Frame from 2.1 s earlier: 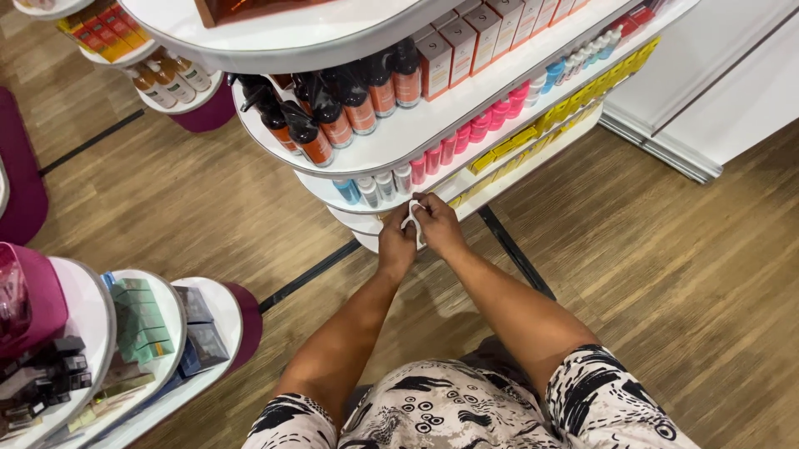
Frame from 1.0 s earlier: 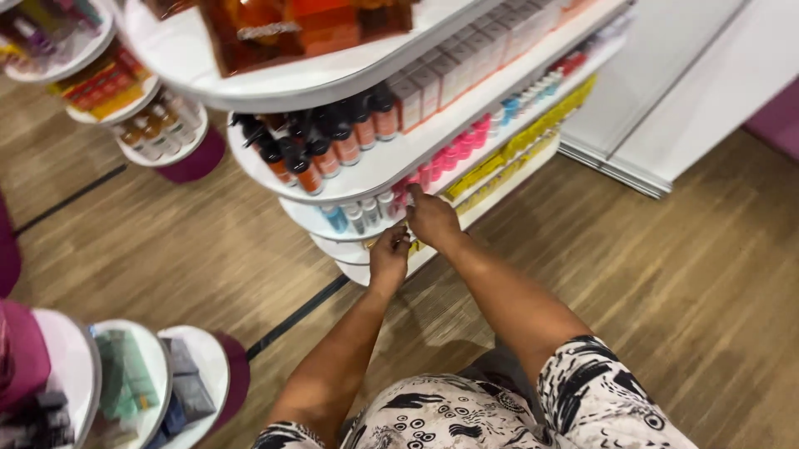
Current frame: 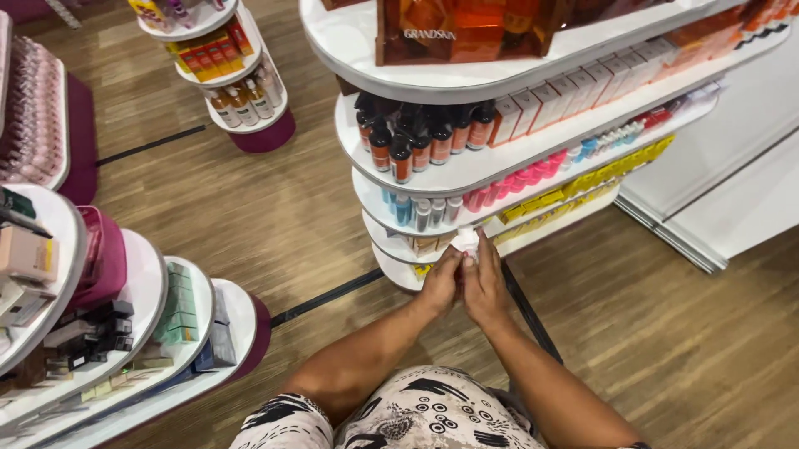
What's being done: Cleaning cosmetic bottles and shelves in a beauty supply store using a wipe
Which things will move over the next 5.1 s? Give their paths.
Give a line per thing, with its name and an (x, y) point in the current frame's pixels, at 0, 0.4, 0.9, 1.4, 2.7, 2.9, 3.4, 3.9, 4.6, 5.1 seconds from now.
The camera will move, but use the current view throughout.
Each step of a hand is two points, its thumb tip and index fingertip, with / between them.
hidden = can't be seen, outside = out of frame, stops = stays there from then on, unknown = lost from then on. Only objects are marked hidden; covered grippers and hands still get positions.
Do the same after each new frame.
white wipe: (466, 241) (471, 239) (468, 239) (461, 238) (479, 258) (476, 260) (479, 260) (487, 254) (499, 240) (497, 239)
slim pink bottle with white cap: (464, 256) (466, 253) (465, 261) (460, 270) (471, 237) (468, 237) (462, 230) (481, 243) (482, 266) (482, 262)
left hand: (460, 252)/(471, 250) (468, 248)/(479, 246) (467, 245)/(476, 248) (456, 246)/(462, 242) (471, 246)/(472, 231) (468, 247)/(466, 232) (481, 250)/(467, 232) (479, 262)/(481, 242) stops
right hand: (470, 259)/(477, 231) (474, 267)/(479, 236) (477, 267)/(488, 238) (472, 263)/(469, 239) (482, 268)/(486, 245) (480, 269)/(482, 247) (487, 272)/(485, 251) (496, 266)/(497, 250) (500, 244)/(505, 239) (505, 243)/(503, 238)

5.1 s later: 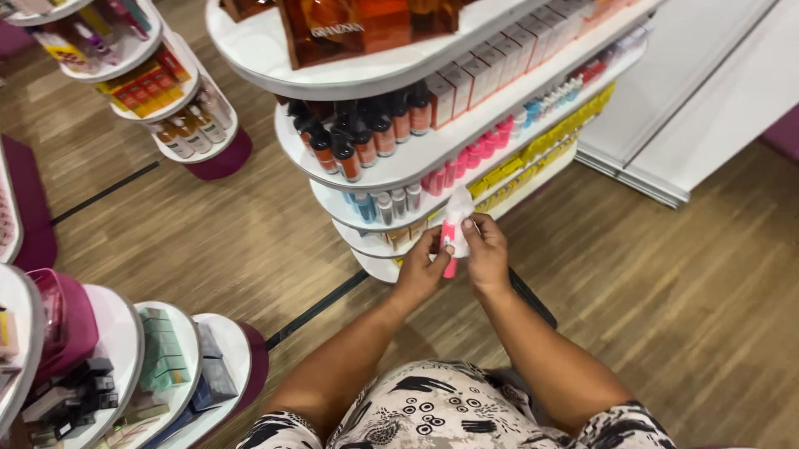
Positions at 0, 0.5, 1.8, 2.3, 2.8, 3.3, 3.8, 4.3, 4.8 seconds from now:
white wipe: (459, 218) (444, 222) (453, 235) hidden hidden hidden (382, 236) (388, 242) (389, 244)
slim pink bottle with white cap: (448, 244) (445, 255) (441, 229) (433, 190) (428, 187) stops
light blue bottle with white cap: (365, 206) (365, 206) (365, 206) (365, 206) (365, 206) (365, 206) (363, 209) (363, 233) (366, 227)
left hand: (449, 248)/(448, 226) (449, 254)/(441, 238) (437, 237)/(436, 220) (416, 246)/(414, 241) (409, 246)/(408, 241) (371, 223)/(370, 220) (361, 226)/(356, 199) (356, 235)/(346, 222) (361, 222)/(346, 212)
right hand: (467, 221)/(465, 217) (449, 230)/(445, 220) (444, 216)/(451, 204) (432, 186)/(435, 173) (423, 183)/(433, 182) (419, 218)/(419, 209) (387, 236)/(384, 225) (399, 227)/(398, 225) (394, 247)/(389, 229)

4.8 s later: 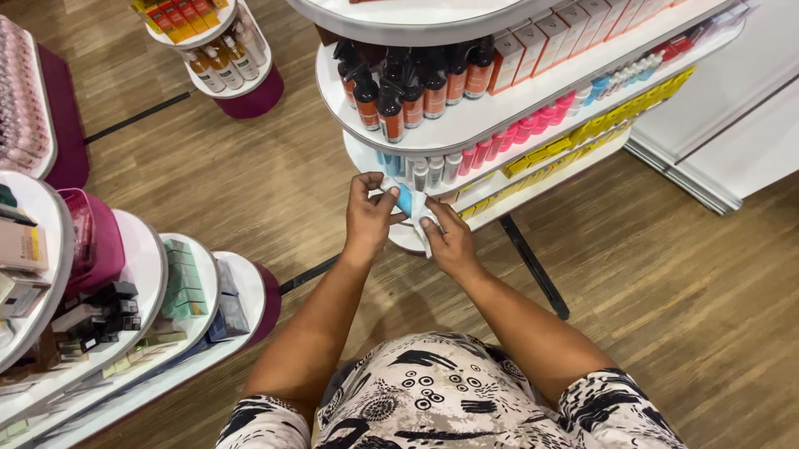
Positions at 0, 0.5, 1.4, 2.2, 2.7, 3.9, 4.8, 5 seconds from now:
white wipe: (421, 216) (437, 226) (448, 238) (446, 219) (440, 235) (435, 247) (442, 239) (442, 240)
light blue bottle with white cap: (401, 196) (419, 205) (427, 206) (435, 203) (428, 206) (417, 211) (424, 212) (428, 213)
left hand: (395, 189)/(381, 176) (415, 203)/(415, 187) (417, 205)/(416, 182) (435, 221)/(425, 187) (432, 225)/(419, 195) (432, 216)/(418, 208) (432, 218)/(419, 198) (420, 214)/(424, 197)
right hand: (426, 220)/(423, 200) (445, 210)/(434, 208) (451, 230)/(447, 221) (449, 200)/(453, 200) (443, 211)/(440, 214) (438, 234)/(441, 229) (443, 232)/(445, 226) (444, 225)/(446, 220)

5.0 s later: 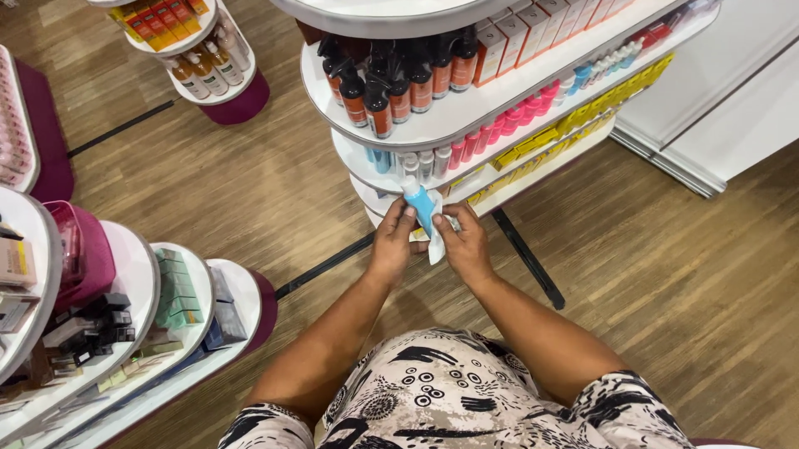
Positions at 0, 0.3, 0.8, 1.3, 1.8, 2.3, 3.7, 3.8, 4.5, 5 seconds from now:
white wipe: (436, 232) (425, 208) (423, 231) (414, 215) (409, 222) (404, 225) (439, 243) (443, 241) (441, 237) (438, 236)
light blue bottle with white cap: (421, 206) (415, 199) (400, 199) (388, 192) (392, 189) (384, 173) (388, 167) stops
left hand: (413, 207)/(416, 191) (412, 211)/(416, 199) (409, 205)/(399, 199) (384, 189)/(386, 186) (398, 196)/(390, 185) (390, 189)/(381, 169) (421, 219)/(420, 213) (431, 220)/(433, 211) (426, 222)/(428, 215) (422, 220)/(423, 214)
right hand: (436, 217)/(438, 212) (427, 205)/(431, 199) (422, 232)/(429, 219) (423, 220)/(421, 216) (420, 229)/(415, 213) (399, 222)/(392, 193) (441, 242)/(442, 222) (440, 239)/(445, 218) (442, 249)/(452, 221) (445, 246)/(450, 222)

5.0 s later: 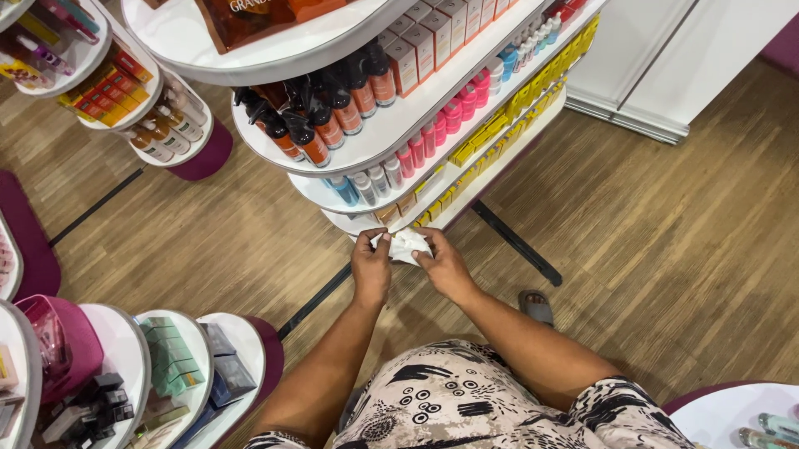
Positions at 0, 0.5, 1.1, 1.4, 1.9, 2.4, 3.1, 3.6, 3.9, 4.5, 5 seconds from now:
white wipe: (406, 246) (405, 241) (409, 227) (417, 225) (425, 221) (452, 198) (528, 163) (529, 166) (523, 149) (518, 140) (503, 154)
left hand: (386, 234)/(386, 228) (402, 238)/(387, 219) (409, 232)/(405, 226) (410, 231)/(407, 227) (416, 228)/(413, 227) (440, 201)/(436, 205) (505, 163)/(501, 162) (491, 179)/(487, 178) (490, 162)/(486, 161) (475, 165)/(470, 167) (424, 168)/(398, 153)
right hand: (416, 254)/(415, 229) (424, 237)/(423, 237) (435, 230)/(434, 220) (430, 231)/(428, 229) (442, 218)/(440, 220) (453, 208)/(455, 202) (530, 168)/(531, 161) (532, 168)/(532, 161) (528, 151)/(524, 145) (521, 141)/(518, 136) (506, 155)/(501, 149)

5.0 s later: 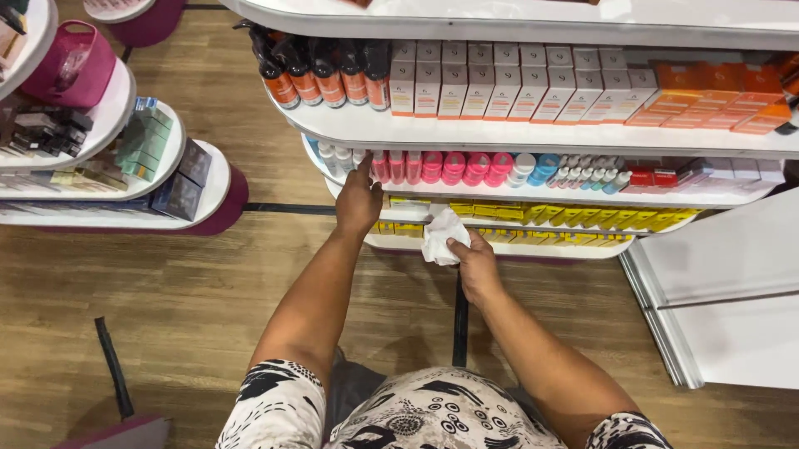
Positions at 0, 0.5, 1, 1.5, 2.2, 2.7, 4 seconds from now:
white wipe: (444, 236) (424, 220) (437, 227) (435, 240) (474, 246) (488, 255) (497, 258)
slim pink bottle with white cap: (380, 166) (379, 168) (388, 195) (424, 245) (461, 276) (461, 276) (466, 297)
left hand: (376, 186)/(369, 157) (381, 182)/(371, 156) (395, 198)/(380, 186) (411, 235)/(412, 221) (468, 290)/(450, 240) (470, 292)/(451, 252) (448, 283)/(466, 291)
right hand: (446, 238)/(449, 231) (424, 222)/(428, 216) (439, 230)/(440, 225) (434, 284)/(435, 260) (476, 300)/(472, 262) (481, 301)/(480, 267) (512, 278)/(496, 257)

